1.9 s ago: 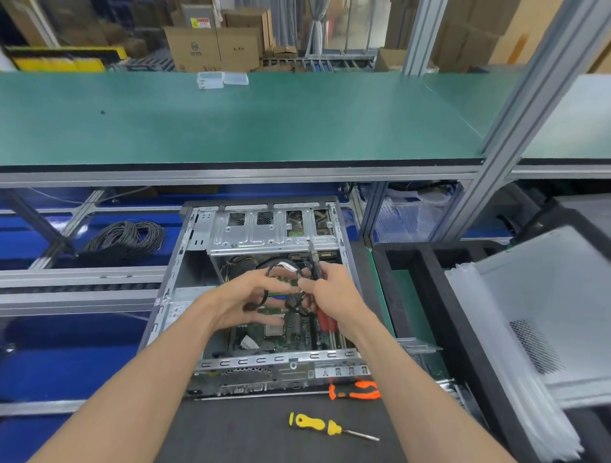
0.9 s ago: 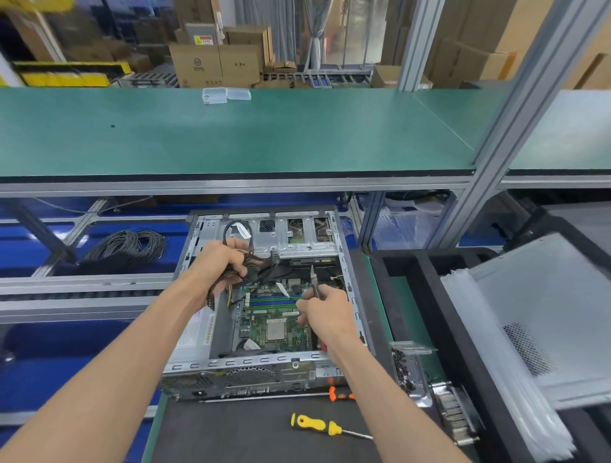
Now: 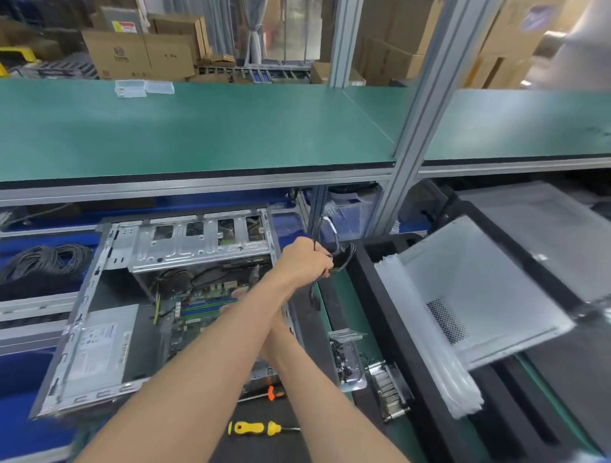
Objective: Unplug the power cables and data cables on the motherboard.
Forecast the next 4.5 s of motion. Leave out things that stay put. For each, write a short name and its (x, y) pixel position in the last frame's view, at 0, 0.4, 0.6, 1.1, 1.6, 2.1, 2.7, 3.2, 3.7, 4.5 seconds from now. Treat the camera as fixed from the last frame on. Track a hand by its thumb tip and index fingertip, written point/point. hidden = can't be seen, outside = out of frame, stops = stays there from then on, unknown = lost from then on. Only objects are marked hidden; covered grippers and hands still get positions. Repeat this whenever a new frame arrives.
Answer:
black data cable with white tag: (334, 248) (352, 262) (350, 302) stops
black data cable with white tag: hidden hidden hidden hidden (264, 308) (269, 308) (270, 312) (262, 314) (234, 295) (219, 276)
red-handled cutting pliers: hidden hidden hidden (240, 306) (215, 310) hidden hidden hidden (197, 336) (203, 323)
left hand: (325, 266)/(331, 266) (370, 269)/(352, 269) (384, 250)/(346, 244) (240, 240)/(242, 251) (219, 269)/(223, 274) (252, 297)/(261, 283) (250, 294)/(252, 289) (251, 292)/(257, 291) (228, 286)/(243, 277) (222, 257)/(232, 261)

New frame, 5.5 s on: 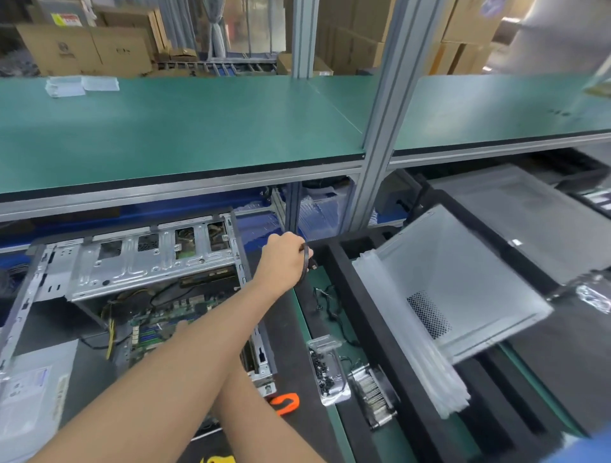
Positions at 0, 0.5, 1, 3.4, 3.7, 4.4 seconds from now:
black data cable with white tag: (305, 258) (342, 321) stops
left hand: (304, 246)/(307, 258) (317, 267)/(325, 253) (196, 263)/(204, 270) unknown

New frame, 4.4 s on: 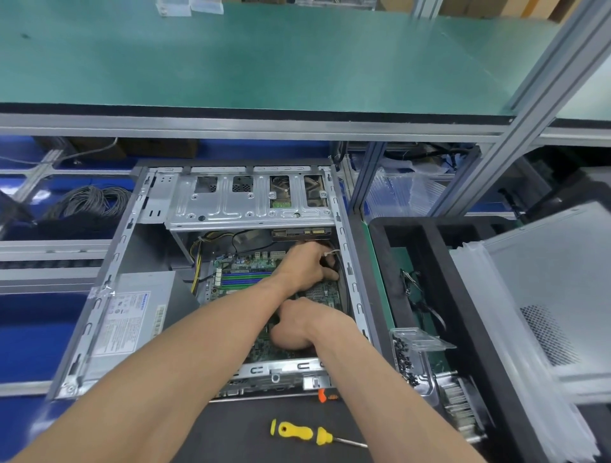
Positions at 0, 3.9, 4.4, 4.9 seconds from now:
black cable with yellow connector: hidden (327, 287) (330, 270) (318, 285)
left hand: (336, 277)/(330, 269) (334, 279)/(331, 282) (327, 275)/(333, 258) (310, 271)/(318, 268)

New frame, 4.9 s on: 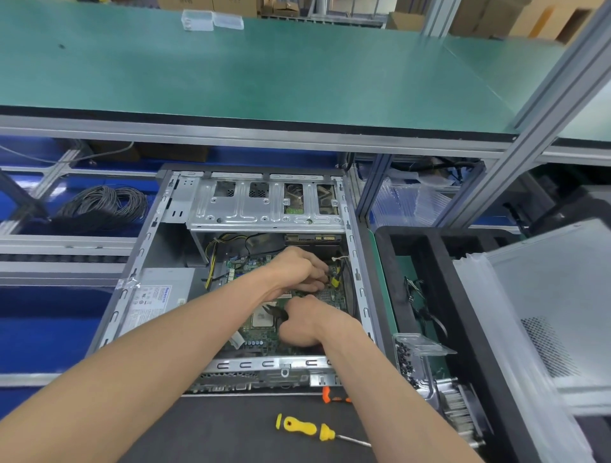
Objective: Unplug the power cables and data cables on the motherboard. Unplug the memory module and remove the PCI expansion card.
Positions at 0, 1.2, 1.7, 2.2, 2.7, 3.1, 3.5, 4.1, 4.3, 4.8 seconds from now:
red-handled cutting pliers: (281, 316) (294, 322) (294, 336) (293, 354) (281, 347) (279, 333) (264, 336) (269, 335) (271, 353) outside
black cable with yellow connector: (335, 281) (334, 354) (334, 354) (334, 354) (334, 354) (334, 354) (334, 354) (334, 354) (334, 354) hidden
left hand: (319, 274)/(327, 271) (263, 294)/(274, 302) (272, 305)/(282, 311) (274, 322)/(284, 326) (295, 311)/(293, 310) (283, 292)/(286, 295) (279, 305)/(272, 302) (297, 298)/(294, 299) (307, 312)/(303, 312) outside
right hand: (286, 327)/(291, 319) (302, 330)/(304, 322) (303, 347)/(308, 337) (303, 367)/(309, 354) (295, 318)/(291, 314) (283, 324)/(290, 327) (293, 338)/(290, 332) (298, 336)/(290, 334) (301, 330)/(297, 340) (297, 336)/(284, 340)

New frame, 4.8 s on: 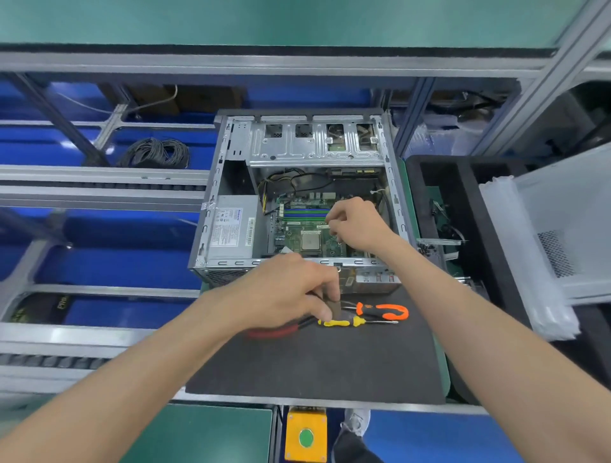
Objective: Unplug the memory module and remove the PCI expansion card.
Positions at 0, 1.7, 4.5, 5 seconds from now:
red-handled cutting pliers: (291, 325) (270, 337) stops
left hand: (332, 316)/(334, 298) (380, 239)/(373, 235) (395, 249)/(383, 241) (346, 217)/(360, 222)

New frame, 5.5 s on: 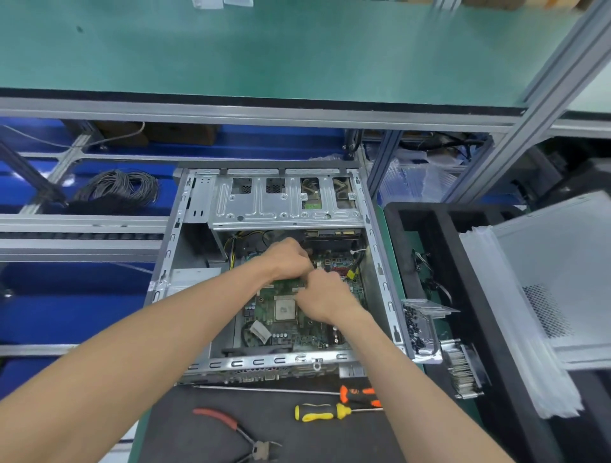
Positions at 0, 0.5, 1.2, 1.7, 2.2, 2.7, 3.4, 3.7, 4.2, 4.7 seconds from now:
left hand: (303, 272)/(306, 277) (276, 261)/(291, 259) (253, 252)/(245, 250) (249, 252)/(249, 259) (246, 242)/(244, 250) (250, 234)/(240, 238) (257, 250)/(256, 257) (249, 264)/(255, 268) (276, 294)/(286, 290) (272, 331)/(282, 294)
right hand: (305, 293)/(309, 292) (302, 286)/(309, 273) (310, 292)/(317, 273) (303, 297)/(312, 258) (311, 299)/(313, 258) (321, 286)/(330, 280) (332, 284)/(338, 282) (343, 295)/(340, 285) (311, 310)/(310, 288) (292, 330)/(297, 287)

